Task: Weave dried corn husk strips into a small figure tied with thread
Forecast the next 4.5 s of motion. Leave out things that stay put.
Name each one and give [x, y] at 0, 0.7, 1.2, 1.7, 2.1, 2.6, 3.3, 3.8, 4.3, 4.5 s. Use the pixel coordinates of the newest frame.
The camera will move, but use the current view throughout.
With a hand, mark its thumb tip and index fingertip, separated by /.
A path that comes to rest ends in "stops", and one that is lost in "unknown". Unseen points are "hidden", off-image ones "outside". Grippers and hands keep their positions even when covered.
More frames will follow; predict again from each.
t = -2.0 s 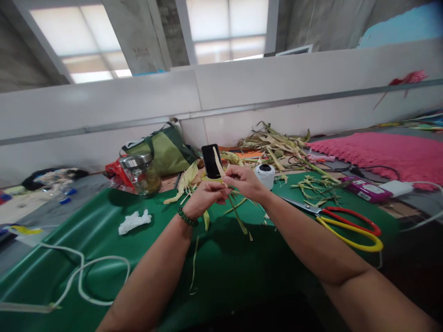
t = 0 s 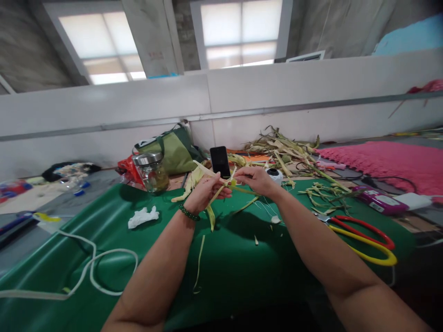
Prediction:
bundle of pale corn husk strips: [224, 184] [218, 179] [218, 175] [219, 176] [220, 177] [217, 179] [229, 181] [227, 181] [226, 184] [231, 182]
left hand: [227, 171]/[230, 184] [225, 175]/[222, 175] [225, 174]/[223, 173] [214, 163]/[223, 173] [228, 178]/[224, 187] [220, 170]/[225, 180] [235, 186]/[230, 195] [225, 172]/[231, 188] [233, 188]/[230, 197] [237, 192]/[236, 200]
right hand: [235, 177]/[233, 179] [241, 165]/[241, 171] [218, 191]/[226, 202] [222, 184]/[229, 193] [225, 184]/[229, 189] [225, 187]/[232, 196] [227, 175]/[232, 185] [232, 169]/[231, 175] [233, 172]/[234, 166] [227, 177]/[234, 188]

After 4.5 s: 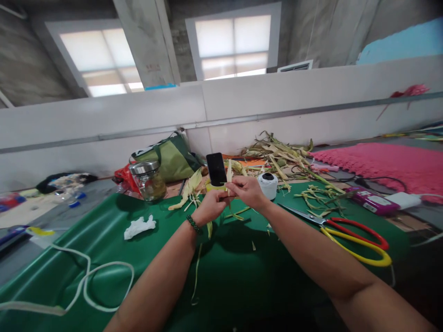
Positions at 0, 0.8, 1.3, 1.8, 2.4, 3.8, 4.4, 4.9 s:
bundle of pale corn husk strips: [228, 188] [224, 180] [222, 182] [222, 186] [220, 186] [224, 185] [226, 189] [222, 189]
left hand: [233, 198]/[233, 206] [205, 175]/[206, 181] [222, 182]/[224, 186] [227, 185]/[224, 190] [222, 184]/[221, 194] [230, 187]/[227, 197] [235, 188]/[230, 202] [222, 190]/[223, 200]
right hand: [223, 183]/[231, 194] [227, 183]/[228, 185] [223, 189]/[223, 190] [221, 192]/[225, 188] [236, 165]/[239, 174] [226, 177]/[231, 188] [234, 166]/[237, 175] [225, 184]/[228, 188]

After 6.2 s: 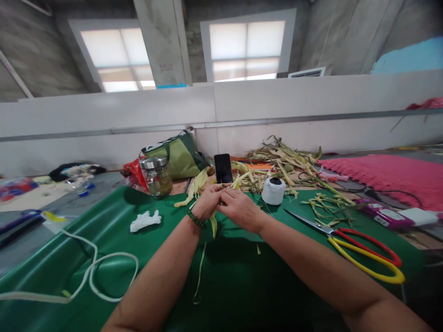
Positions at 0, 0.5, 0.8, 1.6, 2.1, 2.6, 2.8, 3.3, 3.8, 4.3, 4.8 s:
bundle of pale corn husk strips: [225, 186] [225, 187] [228, 189] [231, 189] [227, 190] [232, 192] stops
left hand: [235, 193]/[237, 187] [235, 195]/[238, 189] [235, 189]/[236, 187] [238, 191]/[238, 190] [233, 188]/[232, 189] [241, 198]/[233, 201] [236, 201]/[235, 201] [238, 192]/[232, 197] [235, 195]/[232, 202] [233, 193]/[229, 199] [230, 195]/[233, 191]
right hand: [219, 205]/[219, 208] [222, 205]/[219, 206] [229, 190]/[226, 190] [232, 185]/[237, 190] [228, 197]/[225, 201] [228, 196]/[234, 200] [231, 195]/[236, 198] [232, 199]/[239, 195] [234, 198]/[244, 203] [233, 192]/[236, 196] [233, 194]/[234, 192]

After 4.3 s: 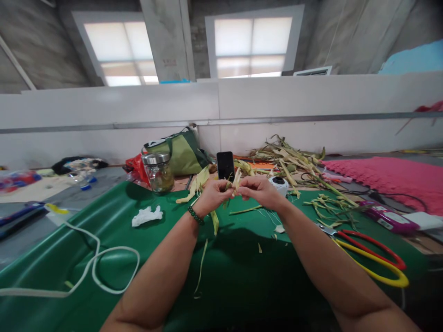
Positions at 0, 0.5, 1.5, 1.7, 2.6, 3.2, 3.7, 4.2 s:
bundle of pale corn husk strips: [234, 186] [235, 188] [237, 184] [240, 188] [235, 184] [227, 179] [215, 174] [232, 182]
left hand: [235, 191]/[231, 197] [232, 193]/[235, 189] [238, 200]/[241, 179] [245, 204]/[244, 205] [244, 189]/[239, 195] [235, 180]/[233, 183] [220, 171]/[218, 171] [238, 182]/[235, 185]
right hand: [235, 190]/[238, 194] [235, 191]/[237, 190] [236, 188]/[235, 193] [241, 178]/[241, 181] [238, 184]/[242, 189] [234, 181]/[238, 192] [223, 198]/[232, 211] [239, 174]/[244, 190]

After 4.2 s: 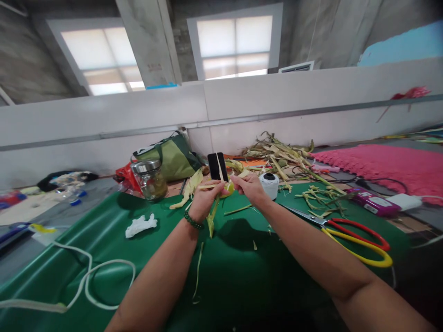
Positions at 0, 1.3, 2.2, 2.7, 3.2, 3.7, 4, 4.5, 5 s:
bundle of pale corn husk strips: [222, 184] [218, 182] [219, 182] [214, 184] [230, 188] [226, 187] [227, 190] [223, 190] [222, 189]
left hand: [228, 183]/[225, 186] [228, 184]/[225, 179] [226, 183]/[224, 184] [223, 183]/[222, 181] [236, 193]/[232, 203] [226, 181]/[231, 195] [235, 193]/[231, 202] [228, 189]/[225, 183] [227, 187]/[228, 182]
right hand: [228, 175]/[236, 190] [224, 192]/[227, 198] [219, 194]/[225, 204] [223, 191]/[232, 202] [228, 177]/[233, 190] [227, 181]/[226, 184] [229, 175]/[235, 193] [223, 191]/[222, 194] [221, 193]/[225, 197]

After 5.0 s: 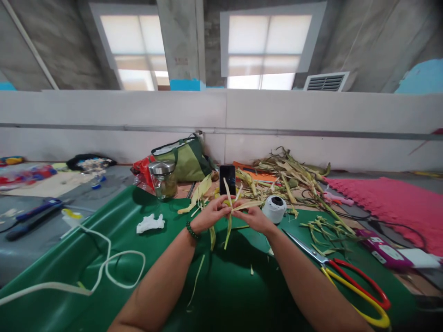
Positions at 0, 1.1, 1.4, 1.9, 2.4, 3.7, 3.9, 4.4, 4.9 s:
bundle of pale corn husk strips: [231, 208] [242, 198] [235, 201] [232, 208] [230, 204] [222, 197] [222, 197] [219, 197] [210, 189]
left hand: [236, 209]/[237, 200] [203, 184]/[222, 190] [215, 187]/[235, 200] [237, 204]/[236, 207] [235, 200]/[234, 205] [229, 197]/[229, 199] [227, 195]/[227, 199] [225, 196]/[224, 198] [217, 188]/[217, 191]
right hand: [230, 213]/[232, 216] [241, 201]/[242, 201] [234, 206]/[237, 212] [233, 210]/[235, 216] [238, 207]/[234, 208] [232, 195]/[238, 207] [218, 214]/[222, 226] [218, 216]/[220, 227] [218, 212]/[227, 224]

